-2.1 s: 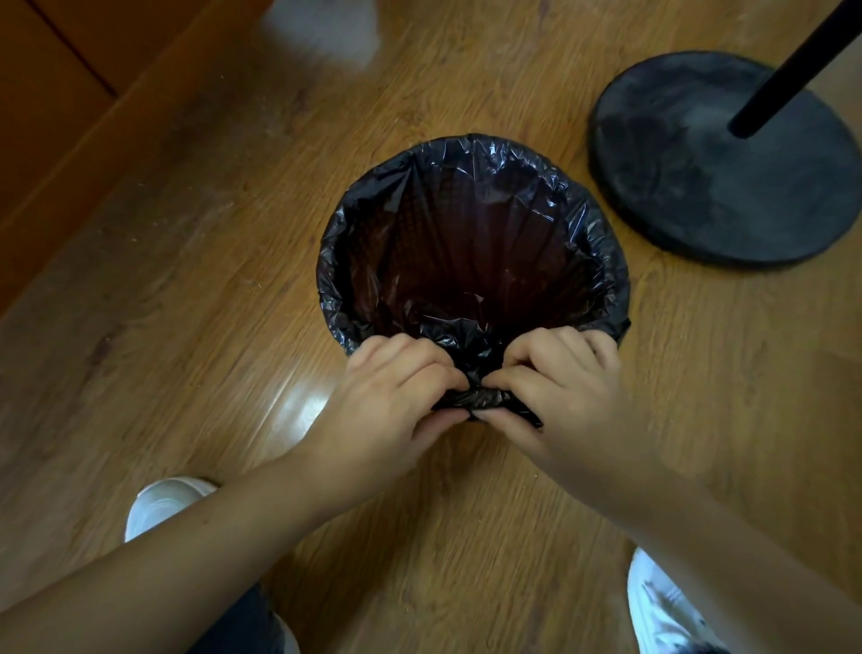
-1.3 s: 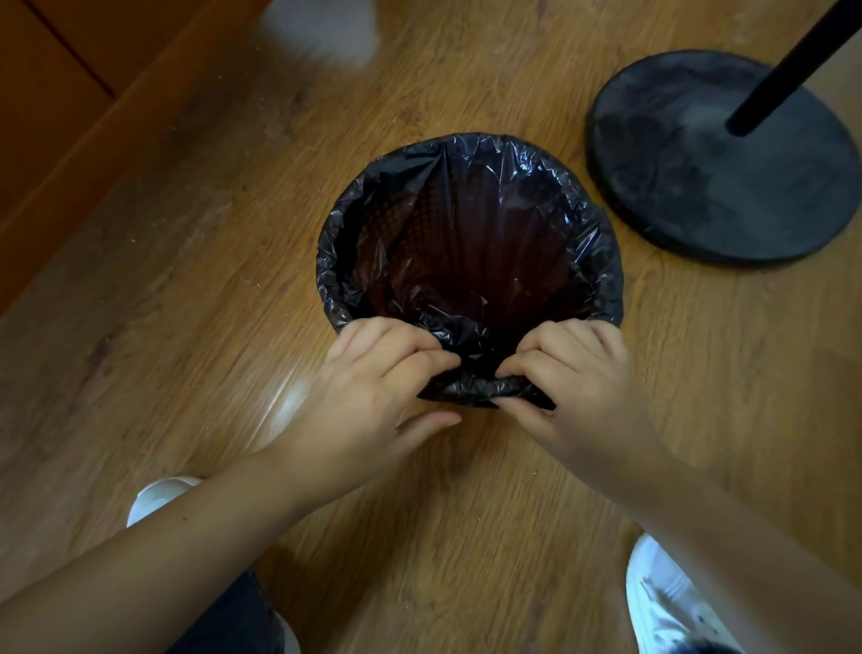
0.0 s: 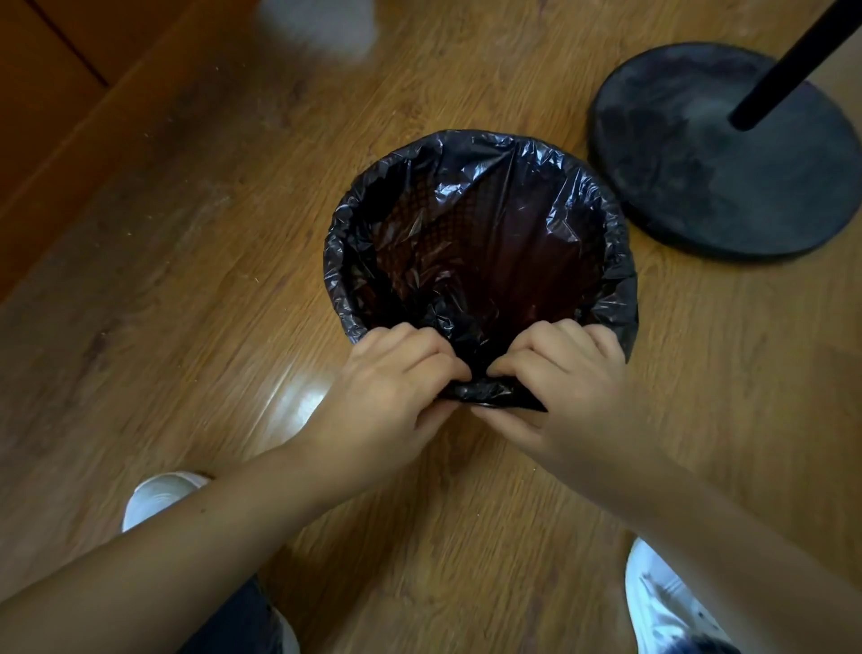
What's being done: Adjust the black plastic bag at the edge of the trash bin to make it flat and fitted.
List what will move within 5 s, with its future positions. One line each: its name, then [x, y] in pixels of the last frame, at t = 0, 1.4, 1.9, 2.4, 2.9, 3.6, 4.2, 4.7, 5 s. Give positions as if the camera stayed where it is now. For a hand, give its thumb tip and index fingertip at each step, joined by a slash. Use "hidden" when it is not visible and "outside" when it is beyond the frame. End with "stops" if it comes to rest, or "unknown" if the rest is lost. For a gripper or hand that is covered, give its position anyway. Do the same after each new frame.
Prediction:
left hand: [460, 394]/[458, 377] [400, 367]/[416, 369] [459, 389]/[453, 372] [446, 389]/[436, 377] [460, 386]/[455, 380] [474, 404]/[467, 387] [421, 376]/[428, 374] [476, 414]/[469, 381] [442, 387]/[456, 381]
right hand: [473, 396]/[493, 374] [502, 402]/[507, 376] [470, 385]/[480, 378] [490, 398]/[487, 379] [494, 392]/[489, 362] [494, 386]/[492, 368] [499, 402]/[515, 368] [486, 391]/[498, 376] [495, 385]/[499, 374]

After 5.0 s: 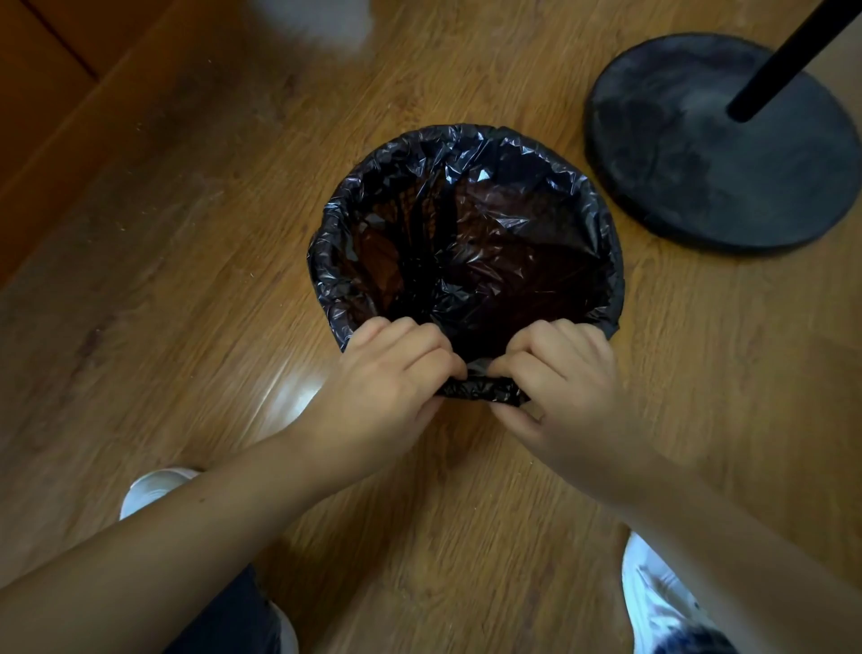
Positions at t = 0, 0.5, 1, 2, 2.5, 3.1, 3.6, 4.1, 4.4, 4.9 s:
round mesh trash bin: [466, 264] [462, 265] [459, 263] [464, 256] [465, 261] [461, 261] [457, 255] [456, 259] [452, 258] [452, 252]
black plastic bag: [466, 262] [462, 262] [459, 260] [464, 253] [465, 258] [461, 259] [457, 253] [456, 256] [452, 255] [452, 249]
left hand: [437, 380]/[451, 374] [417, 382]/[435, 374] [420, 387]/[440, 380] [453, 396]/[449, 366] [419, 372]/[428, 369] [451, 393]/[448, 368] [387, 364]/[416, 358] [417, 390]/[427, 346] [431, 375]/[434, 367] [393, 358]/[418, 355]
right hand: [490, 378]/[494, 367] [482, 385]/[492, 369] [486, 383]/[483, 371] [456, 375]/[469, 365] [475, 386]/[487, 356] [475, 373]/[485, 367] [507, 365]/[511, 345] [495, 359]/[494, 350] [467, 371]/[472, 364] [519, 347]/[516, 335]

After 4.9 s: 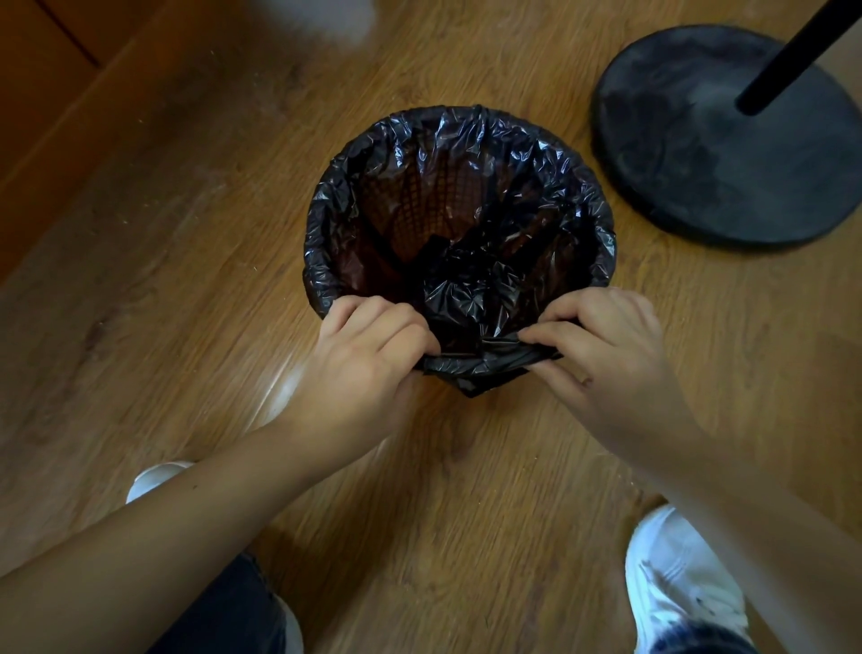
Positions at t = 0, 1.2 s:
round mesh trash bin: [459, 245] [509, 164]
black plastic bag: [459, 243] [509, 161]
left hand: [400, 352]/[424, 350] [493, 275]/[485, 251]
right hand: [527, 342]/[523, 329] [562, 274]/[570, 225]

